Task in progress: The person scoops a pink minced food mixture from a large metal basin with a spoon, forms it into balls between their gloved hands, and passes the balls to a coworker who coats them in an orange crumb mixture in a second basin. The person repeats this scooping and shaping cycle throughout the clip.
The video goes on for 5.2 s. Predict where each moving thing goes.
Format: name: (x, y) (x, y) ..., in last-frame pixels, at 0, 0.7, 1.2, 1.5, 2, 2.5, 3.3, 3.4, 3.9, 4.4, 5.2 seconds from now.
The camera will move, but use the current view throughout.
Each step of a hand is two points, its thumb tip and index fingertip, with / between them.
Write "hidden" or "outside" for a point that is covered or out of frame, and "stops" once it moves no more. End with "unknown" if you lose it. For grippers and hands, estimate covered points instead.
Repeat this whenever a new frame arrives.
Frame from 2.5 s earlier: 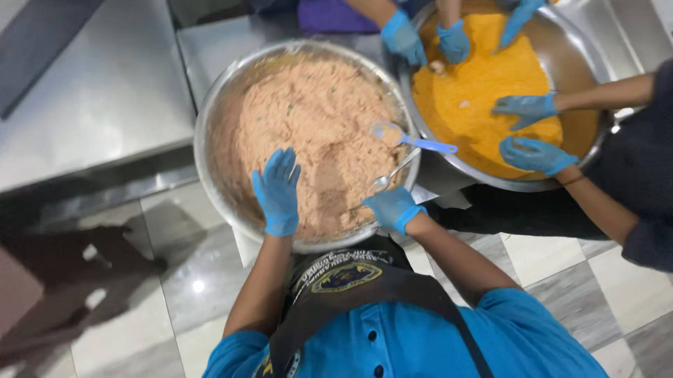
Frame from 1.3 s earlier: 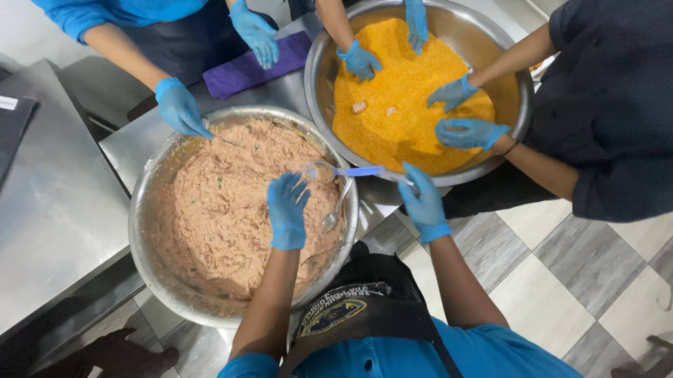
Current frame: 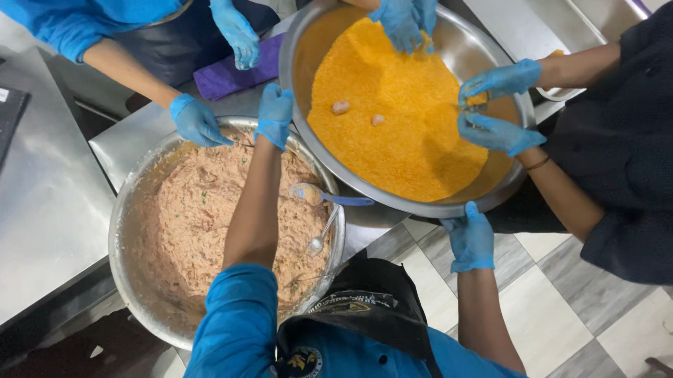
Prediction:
steel basin of orange crumbs: (405, 103) (390, 91) (391, 97) (393, 97) (400, 90) (378, 97) (384, 91) (385, 89) (386, 88) (396, 87) (384, 83)
left hand: (290, 86)/(287, 91) (275, 80)/(273, 85) (271, 83)/(271, 85) (272, 83)/(273, 87) (286, 94)/(286, 92) (257, 79)/(258, 79) (271, 76)/(270, 77) (271, 75)/(269, 77) (273, 82)/(273, 80) (285, 99)/(286, 91) (261, 84)/(263, 89)
right hand: (474, 202)/(464, 194) (470, 193)/(461, 208) (378, 127)/(386, 92) (497, 189)/(494, 193) (479, 181)/(473, 172) (466, 190)/(458, 186) (466, 184)/(456, 182) (468, 183)/(454, 182) (492, 175)/(482, 165) (488, 179)/(478, 171) (508, 169)/(482, 173)

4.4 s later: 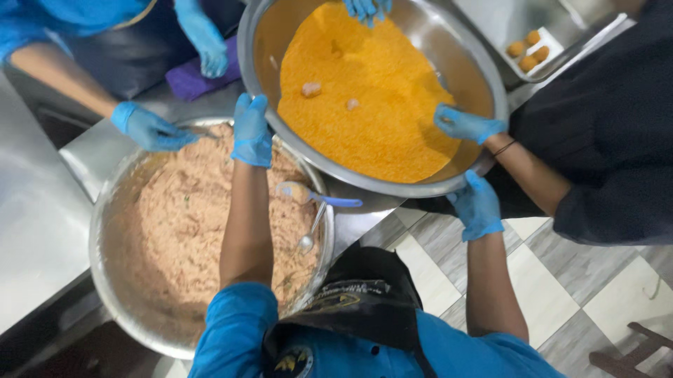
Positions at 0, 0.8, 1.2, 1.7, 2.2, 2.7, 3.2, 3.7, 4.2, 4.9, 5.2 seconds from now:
steel basin of orange crumbs: (373, 86) (362, 83) (376, 81) (376, 81) (376, 81) (402, 64) (391, 84) (374, 101) stops
left hand: (262, 98)/(262, 90) (235, 83)/(238, 89) (202, 116)/(211, 121) (206, 173)/(214, 171) (267, 125)/(268, 125) (290, 83)/(286, 91) (266, 90)/(267, 83) (246, 102)/(248, 91) (248, 99)/(250, 91) stops
right hand: (468, 172)/(458, 163) (486, 161)/(462, 166) (452, 199)/(460, 223) (404, 187)/(417, 150) (414, 188)/(426, 162) (453, 151)/(449, 147) (463, 179)/(449, 175) (458, 198)/(443, 199) stops

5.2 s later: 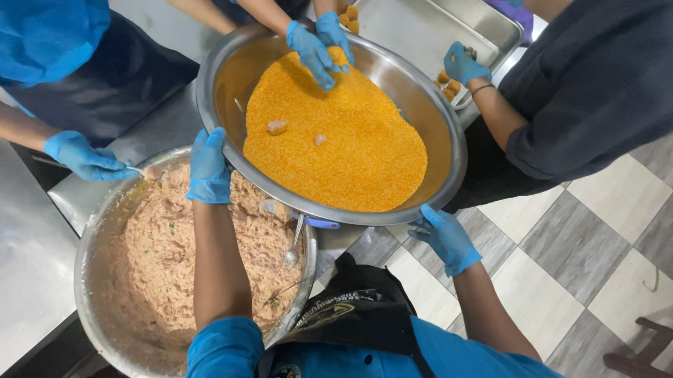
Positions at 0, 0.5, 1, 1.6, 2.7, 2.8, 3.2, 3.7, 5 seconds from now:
steel basin of orange crumbs: (332, 124) (340, 141) stops
small metal spoon: (283, 291) (283, 287) (282, 283) (278, 295) (259, 301) (255, 302) (259, 303) (257, 283) (277, 299)
left hand: (219, 130)/(223, 124) (184, 171)/(195, 179) (146, 330)/(159, 331) (157, 348)/(168, 346) (158, 354)/(172, 351) (158, 354)/(172, 352) (164, 351)/(177, 348) (161, 348)/(175, 345) (175, 343)/(189, 342)
right hand: (425, 204)/(413, 211) (422, 253)/(425, 275) (298, 276)/(297, 268) (292, 280)/(288, 282) (282, 289)/(271, 289) (280, 289)/(268, 288) (280, 287)/(265, 291) (281, 274)/(272, 273) (287, 289)/(284, 288)

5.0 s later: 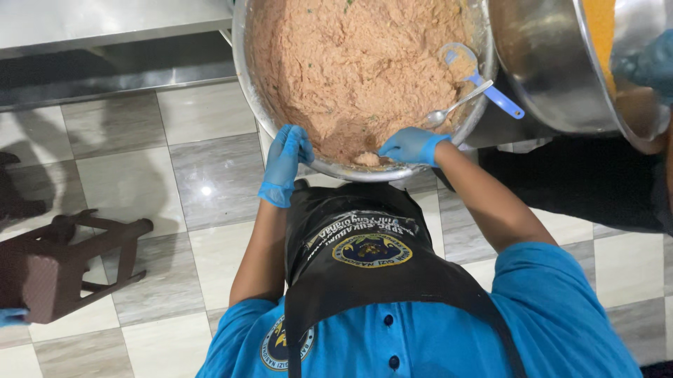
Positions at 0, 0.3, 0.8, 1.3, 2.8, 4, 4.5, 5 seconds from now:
small metal spoon: (383, 158) (374, 149) (381, 150) (382, 147) (377, 141) (410, 100) (399, 120) (414, 115)
ball of pink minced mixture: (367, 160) hidden hidden hidden (360, 143) (373, 117) (389, 107) (391, 108)
left hand: (295, 130)/(304, 138) (302, 128)/(309, 138) (297, 129)/(306, 136) (294, 132)/(303, 138) (296, 123)/(311, 127) (348, 73)/(393, 59) (354, 77)/(395, 70) (354, 60)/(401, 53)
right hand: (391, 156)/(383, 154) (395, 149)/(380, 144) (406, 150)/(378, 147) (408, 145)/(381, 143) (388, 139)/(377, 137) (429, 123)/(421, 106) (411, 131)/(402, 123) (440, 134)/(422, 116)

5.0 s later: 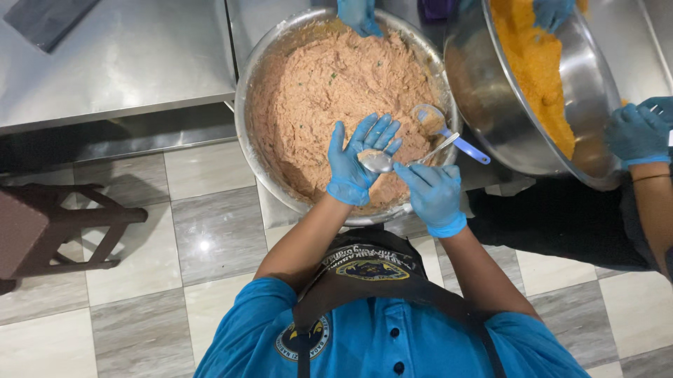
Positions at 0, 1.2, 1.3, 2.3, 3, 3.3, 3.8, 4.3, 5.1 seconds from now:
small metal spoon: (390, 166) (389, 162) (390, 163) (397, 156) (397, 159) (399, 159) (403, 152) (395, 162) (388, 174)
ball of pink minced mixture: (370, 161) (373, 161) (373, 163) (387, 144) (381, 152) (390, 149) (376, 154) (378, 159) (380, 158)
left hand: (337, 123)/(376, 116) (345, 131)/(382, 123) (344, 130)/(380, 122) (343, 125)/(376, 116) (354, 120)/(392, 113) (344, 125)/(379, 114) (350, 124)/(384, 117) (351, 127)/(385, 119) (356, 119)/(391, 119)
right hand: (414, 181)/(396, 167) (404, 179)/(396, 165) (407, 182)/(397, 167) (402, 172)/(399, 156) (403, 177)/(401, 162) (406, 174)/(403, 159) (413, 174)/(410, 159) (407, 177)/(400, 163) (400, 184)/(392, 172)

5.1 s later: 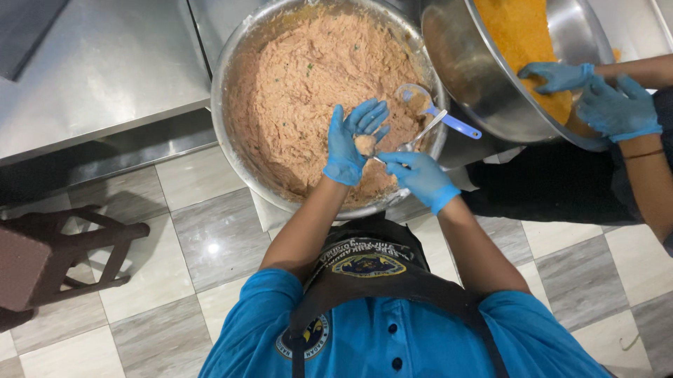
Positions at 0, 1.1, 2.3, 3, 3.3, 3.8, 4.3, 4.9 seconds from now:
small metal spoon: (377, 159) (429, 127) (526, 40) (406, 123) (379, 143) (363, 188) (353, 175) (369, 182)
ball of pink minced mixture: (365, 144) (431, 105) (572, 17) (572, 17) hidden hidden hidden hidden
left hand: (338, 106)/(373, 101) (391, 77)/(422, 70) (326, 110)/(351, 98) (277, 123)/(306, 108) (225, 156)/(255, 135) (223, 188)/(250, 161) (236, 185)/(262, 158) (241, 178)/(270, 154)
right hand: (390, 167)/(381, 156) (441, 137)/(433, 123) (542, 64)/(531, 46) (421, 144)/(410, 131) (400, 165)/(387, 147) (382, 187)/(358, 187) (376, 174)/(359, 172) (389, 180)/(375, 180)

